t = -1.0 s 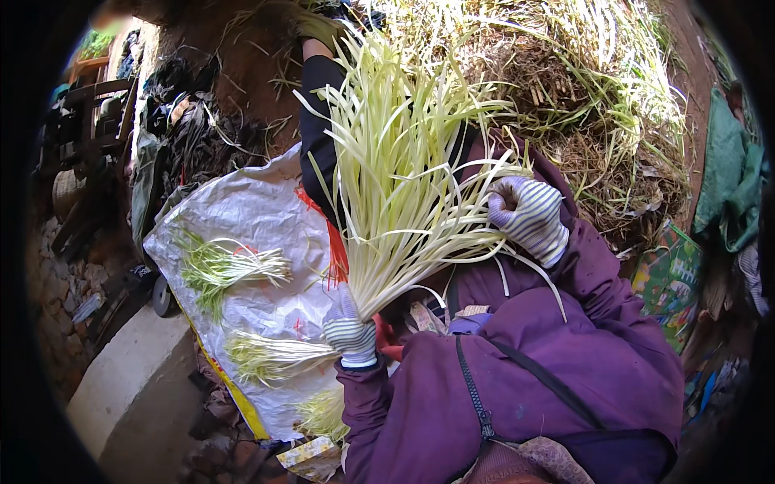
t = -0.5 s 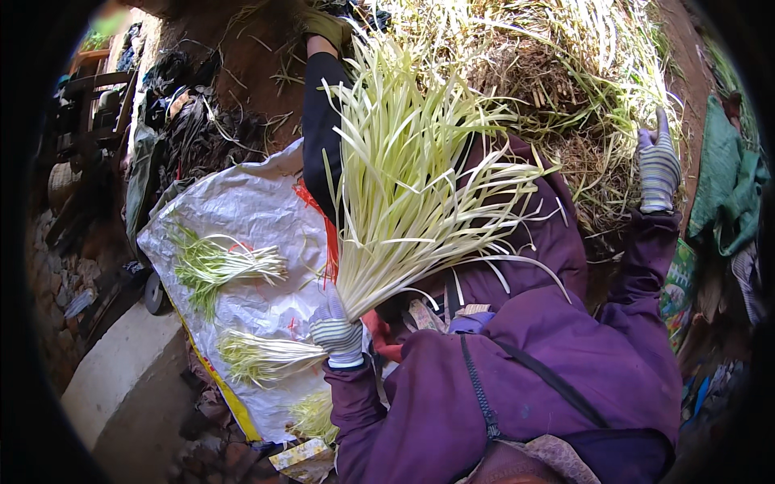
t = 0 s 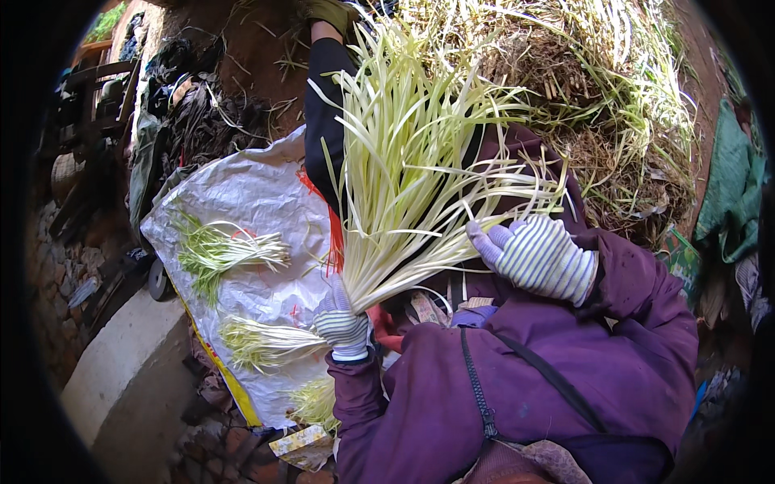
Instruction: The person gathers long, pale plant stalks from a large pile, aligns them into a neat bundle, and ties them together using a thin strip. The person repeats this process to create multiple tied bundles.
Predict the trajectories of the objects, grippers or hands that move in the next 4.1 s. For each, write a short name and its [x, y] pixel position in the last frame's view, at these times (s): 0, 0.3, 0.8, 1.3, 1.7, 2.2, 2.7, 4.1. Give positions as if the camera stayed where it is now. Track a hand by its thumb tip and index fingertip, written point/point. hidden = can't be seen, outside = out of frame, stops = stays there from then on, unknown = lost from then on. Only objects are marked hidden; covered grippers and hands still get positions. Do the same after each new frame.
right hand: [501, 249]/[476, 224] [500, 263]/[504, 240] [496, 271]/[474, 242] [488, 255]/[480, 229] [499, 232]/[500, 217] [496, 235]/[496, 218] [493, 234]/[483, 209] [495, 224]/[499, 218]

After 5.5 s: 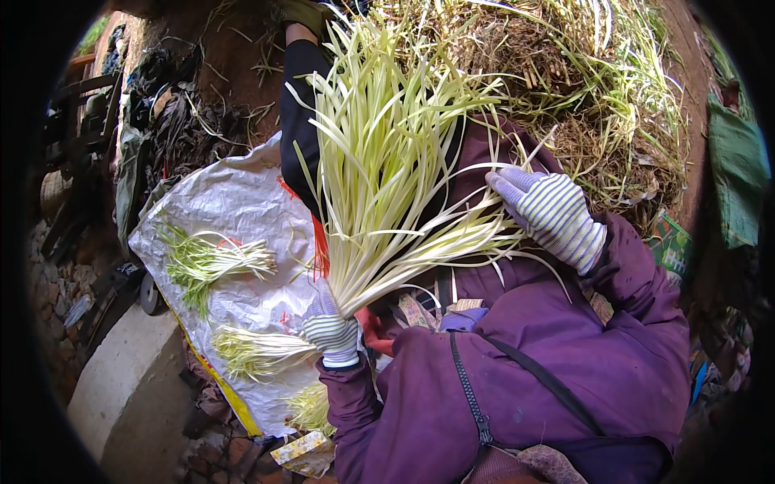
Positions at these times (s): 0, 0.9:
right hand: [516, 198]/[496, 176] [503, 170]/[504, 164]

